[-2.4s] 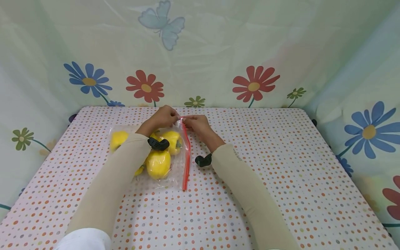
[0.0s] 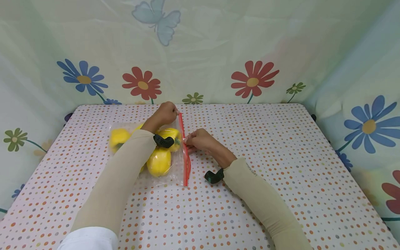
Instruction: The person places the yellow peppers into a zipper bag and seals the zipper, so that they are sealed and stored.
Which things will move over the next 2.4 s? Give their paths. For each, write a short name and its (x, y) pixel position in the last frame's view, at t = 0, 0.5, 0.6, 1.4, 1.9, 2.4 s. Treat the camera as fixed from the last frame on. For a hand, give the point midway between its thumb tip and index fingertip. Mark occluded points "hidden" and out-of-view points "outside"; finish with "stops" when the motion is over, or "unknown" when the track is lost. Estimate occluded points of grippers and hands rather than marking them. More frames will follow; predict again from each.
right hand: (194, 142) (192, 139) (192, 139) (193, 143) (195, 147) (196, 155)

